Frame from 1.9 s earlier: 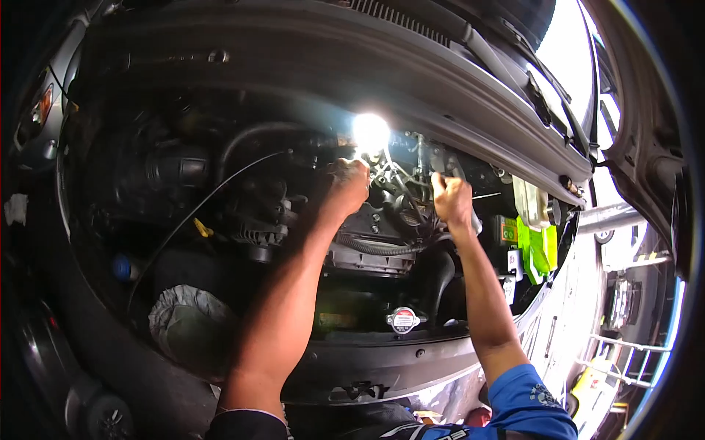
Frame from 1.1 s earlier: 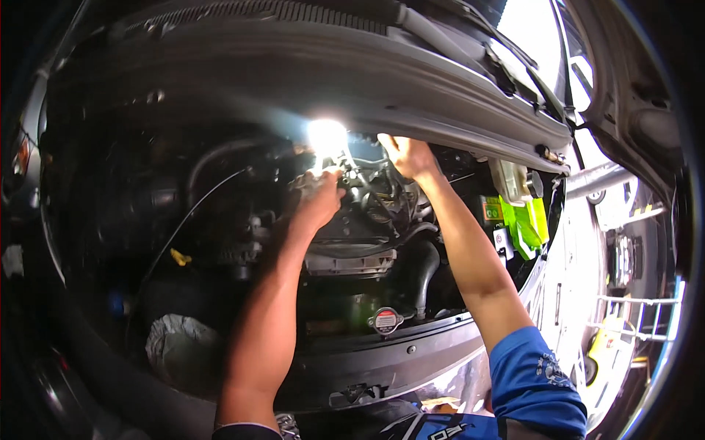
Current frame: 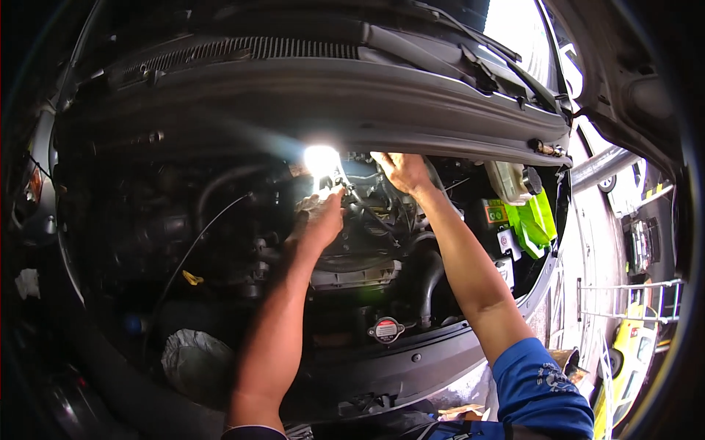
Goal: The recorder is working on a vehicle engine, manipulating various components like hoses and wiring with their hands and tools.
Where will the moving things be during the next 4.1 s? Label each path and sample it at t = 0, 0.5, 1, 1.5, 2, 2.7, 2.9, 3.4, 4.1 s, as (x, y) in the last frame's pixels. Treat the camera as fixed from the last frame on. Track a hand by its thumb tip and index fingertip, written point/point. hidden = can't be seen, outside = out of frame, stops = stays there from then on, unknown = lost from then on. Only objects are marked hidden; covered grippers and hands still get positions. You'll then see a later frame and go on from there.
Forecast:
black flashlight: (281, 176) (281, 176) (281, 176) (281, 176) (281, 176) (281, 176) (284, 174) (288, 177) (294, 206)
ratchet wrench: (369, 173) (382, 170) (377, 192) (379, 193) (377, 194) (377, 200) (380, 198) (380, 196) (375, 200)
left hand: (343, 213)/(341, 194) (341, 204)/(342, 189) (317, 196)/(303, 180) (317, 194)/(303, 183) (315, 196)/(300, 182) (307, 186)/(300, 171) (284, 182)/(279, 158) (282, 186)/(281, 164) (292, 232)/(277, 206)
right hand: (371, 157)/(378, 144) (390, 155)/(399, 160) (390, 187)/(394, 191) (396, 192)/(392, 188) (388, 185)/(402, 204) (389, 193)/(405, 203) (392, 192)/(409, 204) (393, 191)/(406, 203) (388, 193)/(403, 205)

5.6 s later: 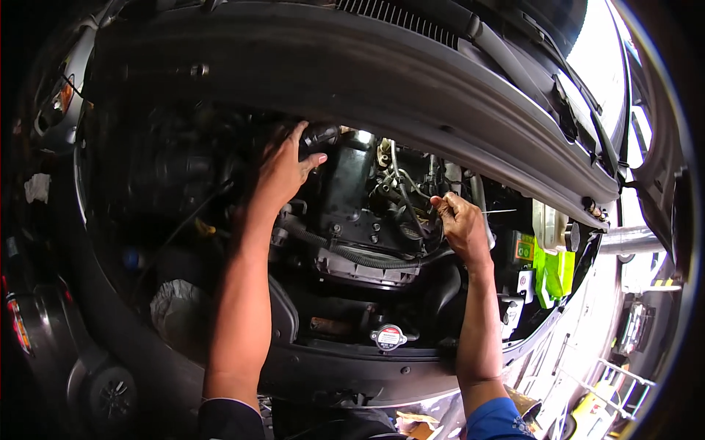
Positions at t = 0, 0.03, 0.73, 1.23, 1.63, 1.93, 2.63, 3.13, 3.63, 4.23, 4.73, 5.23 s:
ratchet wrench: (419, 196) (418, 196) (417, 188) (411, 172) (420, 173) (407, 187) (411, 177) (415, 182) (412, 174) (392, 191) (415, 169) (394, 181)
left hand: (322, 155)/(303, 124) (323, 154)/(303, 124) (371, 197)/(374, 179) (375, 199)/(370, 181) (385, 197)/(379, 183) (365, 197)/(369, 180) (379, 194)/(382, 179) (366, 197)/(376, 181) (373, 197)/(379, 181) (350, 196)/(357, 176) (376, 197)/(386, 178) (353, 195)/(358, 181)
right hand: (435, 198)/(448, 210) (435, 198)/(449, 209) (432, 180)/(438, 201) (425, 161)/(431, 168) (436, 150)/(441, 161) (419, 190)/(428, 213) (427, 170)/(431, 184) (431, 179)/(434, 193) (425, 160)/(428, 168) (408, 194)/(411, 205) (430, 157)/(437, 165) (415, 186)/(412, 180)

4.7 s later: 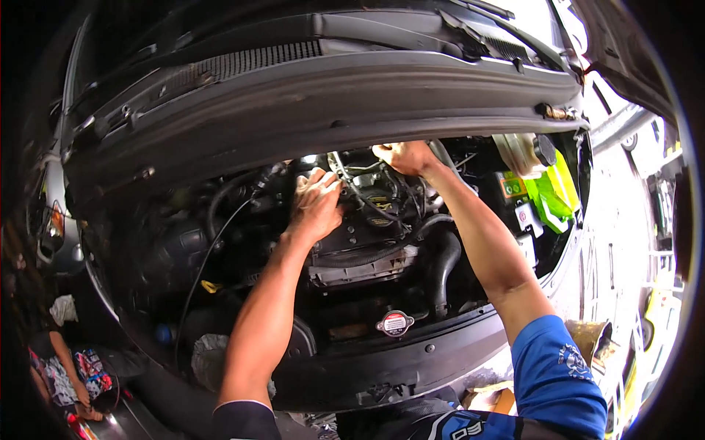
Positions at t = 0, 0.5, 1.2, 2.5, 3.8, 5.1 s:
black flashlight: (268, 176) (268, 176) (268, 176) (268, 176) (268, 176) (282, 171)
ratchet wrench: (367, 165) (359, 183) (371, 171) (364, 181) (370, 183) (385, 184)
left hand: (341, 206)/(341, 185) (322, 213)/(320, 199) (350, 208)/(341, 188) (336, 210)/(329, 191) (338, 205)/(330, 183) (291, 172)/(276, 156)
right hand: (373, 148)/(386, 152) (379, 179)/(374, 174) (391, 163)/(388, 157) (386, 178)/(380, 173) (385, 173)/(399, 189) (403, 179)/(411, 184)

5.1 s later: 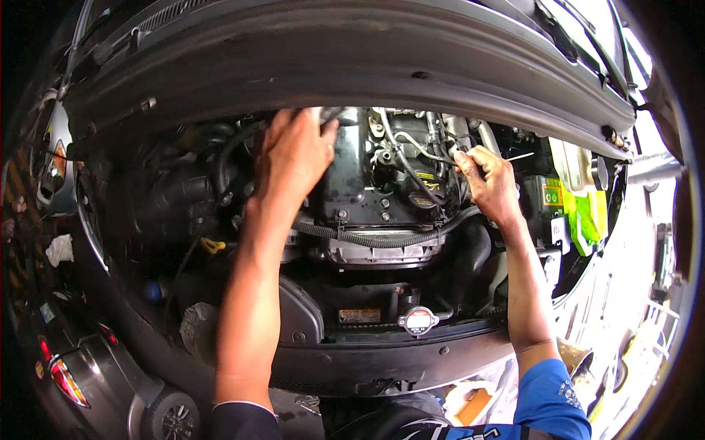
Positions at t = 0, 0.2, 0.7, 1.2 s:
black flashlight: (322, 119) (333, 139) (319, 152) (313, 146)
left hand: (332, 121)/(316, 100) (333, 158)/(329, 121) (321, 173)/(323, 136) (312, 177)/(309, 134)

